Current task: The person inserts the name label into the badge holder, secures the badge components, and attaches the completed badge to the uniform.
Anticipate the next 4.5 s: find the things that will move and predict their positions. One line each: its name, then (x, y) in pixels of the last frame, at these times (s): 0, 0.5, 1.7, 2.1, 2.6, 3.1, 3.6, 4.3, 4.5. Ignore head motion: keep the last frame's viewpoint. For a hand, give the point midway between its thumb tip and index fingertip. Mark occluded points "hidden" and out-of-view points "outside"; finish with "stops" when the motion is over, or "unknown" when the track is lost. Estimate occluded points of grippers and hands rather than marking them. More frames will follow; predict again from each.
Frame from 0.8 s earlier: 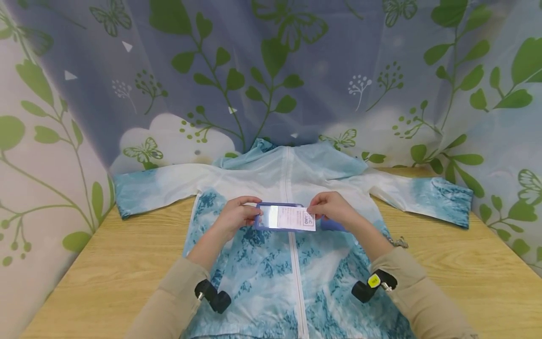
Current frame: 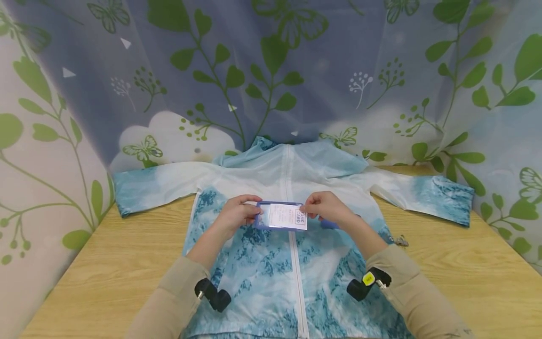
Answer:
white printed name card: (288, 217) (285, 217) (282, 214) (281, 215) (279, 215) stops
right hand: (302, 209) (300, 209) (300, 212) (300, 213) (300, 213) (300, 211) (305, 204) (338, 199) (344, 200)

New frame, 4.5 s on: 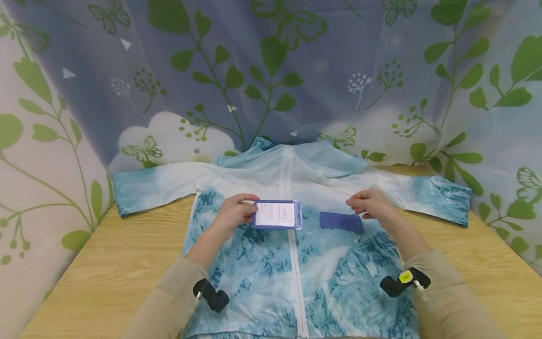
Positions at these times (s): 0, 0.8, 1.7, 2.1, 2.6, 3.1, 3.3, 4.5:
right hand: (343, 200) (352, 206) (352, 214) (350, 219) (349, 221) stops

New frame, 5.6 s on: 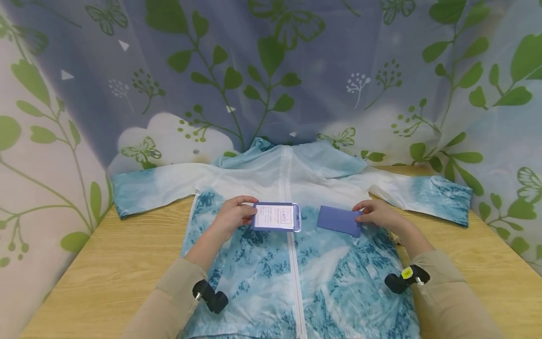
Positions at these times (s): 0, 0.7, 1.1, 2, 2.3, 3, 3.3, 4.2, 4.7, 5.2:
solid blue badge back cover: (340, 220) (341, 217) (337, 211) (318, 217) (315, 217) (311, 218) (309, 218) (305, 218) stops
right hand: (349, 213) (351, 206) (347, 200) (328, 204) (325, 204) (322, 205) (321, 205) (316, 205) stops

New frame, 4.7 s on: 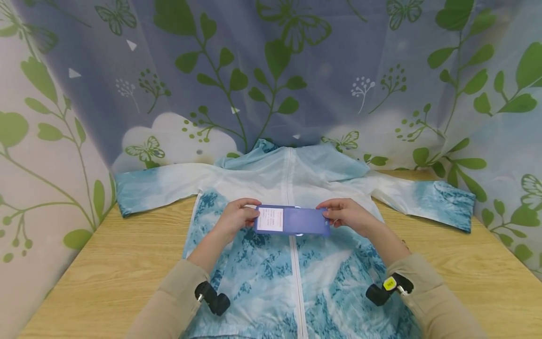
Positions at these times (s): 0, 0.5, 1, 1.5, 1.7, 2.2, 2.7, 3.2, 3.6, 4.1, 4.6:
solid blue badge back cover: (307, 221) (306, 221) (305, 221) (301, 221) (300, 221) (298, 220) (298, 220) (297, 219) (296, 219) stops

